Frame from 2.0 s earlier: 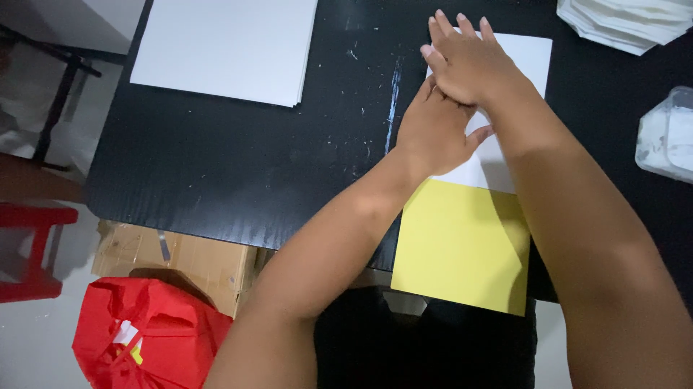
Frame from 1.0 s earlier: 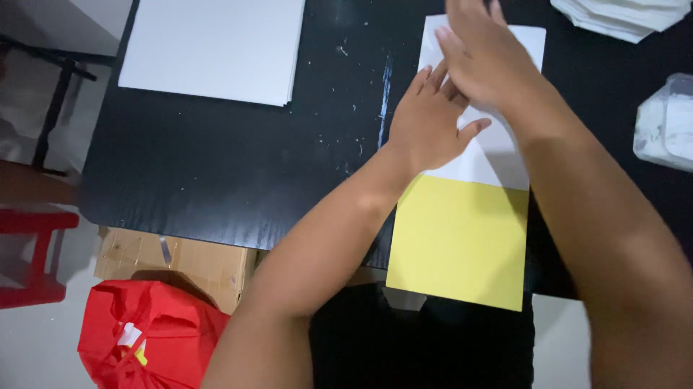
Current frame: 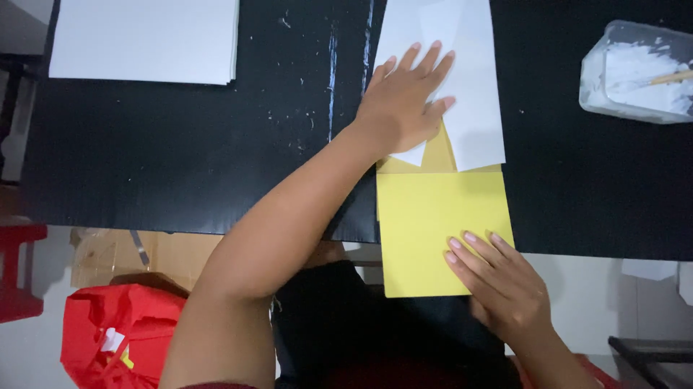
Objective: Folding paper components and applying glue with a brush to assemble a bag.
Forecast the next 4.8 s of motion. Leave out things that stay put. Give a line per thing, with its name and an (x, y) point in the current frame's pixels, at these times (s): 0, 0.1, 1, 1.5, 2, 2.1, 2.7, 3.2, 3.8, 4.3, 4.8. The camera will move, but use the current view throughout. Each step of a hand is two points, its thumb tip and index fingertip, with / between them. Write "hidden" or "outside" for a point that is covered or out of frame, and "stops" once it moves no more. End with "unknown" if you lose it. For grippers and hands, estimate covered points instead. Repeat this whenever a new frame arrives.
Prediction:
folded white paper sheet: (455, 84) (449, 83) (445, 48) (452, 43) (453, 41) (463, 41) (477, 55) (477, 55) (487, 61) (488, 68) (491, 73)
yellow cardboard template: (442, 205) (436, 204) (442, 173) (440, 163) (443, 167) (451, 170) (470, 194) (468, 181) (464, 186) (466, 187) (461, 192)
left hand: (451, 98)/(451, 54) (455, 97)/(449, 48) (419, 121)/(424, 65) (415, 107)/(416, 46) (419, 84)/(405, 102) (422, 84)/(406, 102) (426, 125)/(425, 125) (423, 129)/(432, 114) (431, 164)/(434, 121) (435, 163)/(433, 131) (447, 124)/(417, 98)
right hand: (477, 270)/(445, 258) (468, 274)/(439, 257) (479, 234)/(448, 221) (490, 192)/(500, 155) (511, 126)/(505, 112) (521, 128)/(514, 115) (525, 160)/(553, 135) (526, 144)/(552, 120) (508, 147)/(503, 145) (498, 167)/(511, 149) (479, 194)/(494, 164)

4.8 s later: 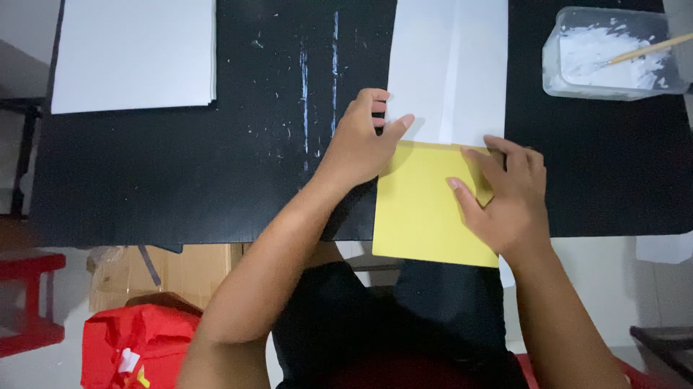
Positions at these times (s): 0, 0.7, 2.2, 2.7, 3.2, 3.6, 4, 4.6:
folded white paper sheet: (448, 67) (460, 98) (443, 83) stops
yellow cardboard template: (437, 184) (443, 234) (452, 202) (446, 205) (446, 207) (447, 209) (448, 211) (444, 203)
left hand: (410, 119)/(384, 98) (427, 136)/(418, 112) (419, 123)/(371, 80) (443, 177)/(418, 125) (446, 175)/(423, 118) (451, 179)/(423, 117) (460, 192)/(425, 115) (429, 121)/(396, 78)
right hand: (454, 183)/(466, 154) (474, 226)/(475, 203) (492, 153)/(496, 138) (480, 163)/(504, 128) (463, 184)/(449, 163) (459, 177)/(455, 141) (455, 187)/(441, 161) (455, 189)/(439, 165)

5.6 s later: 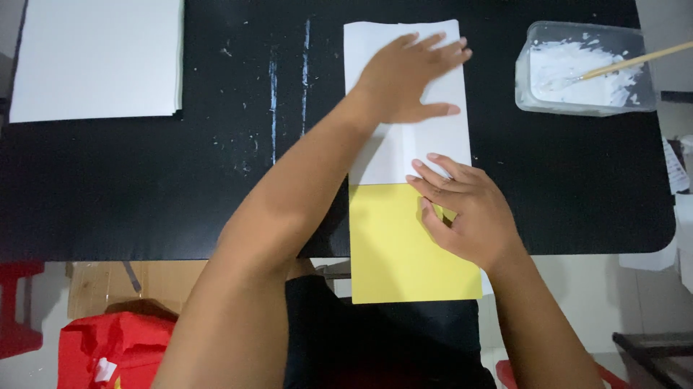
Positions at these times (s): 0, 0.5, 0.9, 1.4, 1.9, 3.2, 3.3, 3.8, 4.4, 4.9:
folded white paper sheet: (408, 108) (408, 113) (408, 104) (408, 99) (406, 106) (407, 103) (405, 102) (406, 100) (411, 104) (392, 99)
yellow cardboard template: (412, 221) (412, 220) (411, 224) (410, 219) (410, 219) (410, 219) (410, 219) (410, 219) (410, 219) (412, 191)
left hand: (459, 108)/(471, 52) (460, 83)/(463, 21) (416, 137)/(419, 86) (417, 141)/(419, 95) (414, 139)/(418, 95) (421, 147)/(390, 90) (424, 160)/(377, 97) (409, 164)/(383, 102) (376, 134)/(373, 145) (368, 156)/(352, 151)
right hand: (424, 203)/(409, 181) (424, 201)/(409, 181) (420, 199)/(410, 183) (412, 94)/(400, 73) (347, 34)/(341, 11) (409, 36)/(409, 6) (409, 36)/(409, 1) (398, 74)/(412, 9) (401, 70)/(414, 10) (408, 94)/(412, 23)

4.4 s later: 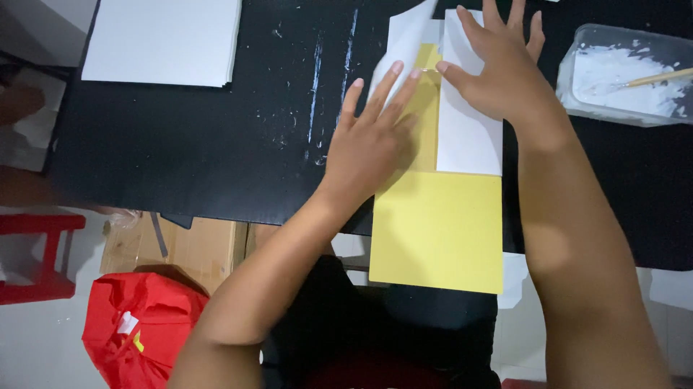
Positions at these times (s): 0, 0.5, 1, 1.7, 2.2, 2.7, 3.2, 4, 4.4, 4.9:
folded white paper sheet: (446, 95) (428, 89) (410, 89) (427, 93) (430, 92) (432, 91) (425, 92) (353, 87) stops
yellow cardboard template: (437, 194) (438, 178) (436, 179) (437, 180) (440, 179) (439, 175) (436, 179) (415, 174) (409, 168) (410, 168)
wooden glue brush: (660, 77) (660, 77) (660, 77) (660, 77) (660, 77) outside outside (318, 42) (283, 44) (271, 47)
left hand: (408, 120)/(404, 131) (398, 141)/(383, 135) (399, 157)/(397, 151) (399, 158)/(403, 151) (400, 157)/(413, 147) (401, 165)/(414, 155) (407, 173)/(409, 162) (397, 173)/(373, 146) (393, 187)/(367, 153) (390, 189)/(365, 151)
right hand: (440, 61)/(459, 5) (444, 86)/(455, 17) (430, 85)/(459, 106) (486, 118)/(501, 128) outside outside outside (424, 9)/(434, 5) (370, 49)/(378, 35) (379, 26)/(393, 14)

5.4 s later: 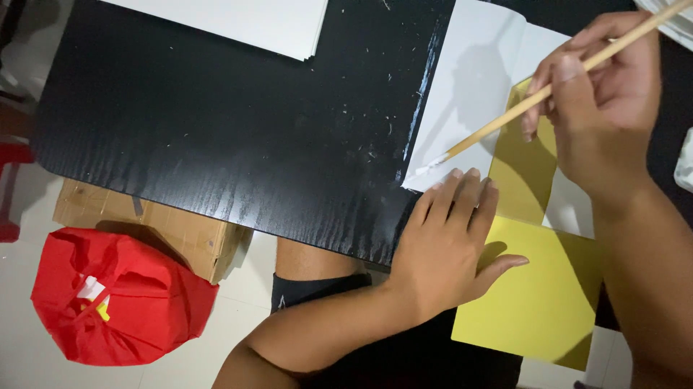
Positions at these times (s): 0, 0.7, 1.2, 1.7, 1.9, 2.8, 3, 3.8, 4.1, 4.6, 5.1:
wooden glue brush: (558, 84) (567, 69) (569, 81) (567, 54) (562, 52) (533, 37) (538, 45) (528, 34) (506, 33) (513, 16) (523, 9)
right hand: (560, 52)/(579, 46) (587, 27)/(605, 32) (568, 58)/(587, 45) (588, 24)/(605, 22) (580, 12)/(591, 6) outside/(567, 23) outside/(556, 39) outside/(565, 6) outside/(543, 9) outside/(566, 5) outside

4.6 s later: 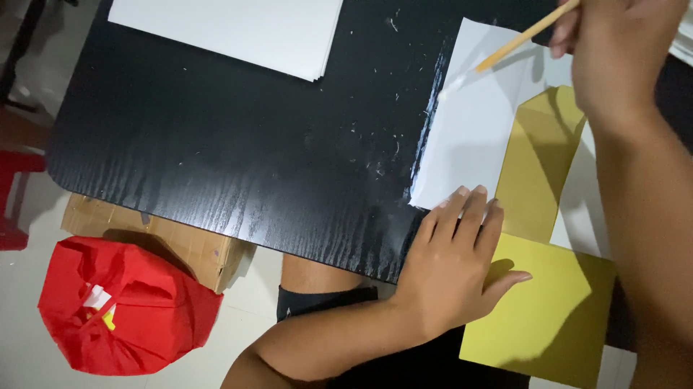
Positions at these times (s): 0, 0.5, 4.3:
right hand: outside/(571, 26) outside/(580, 12) unknown

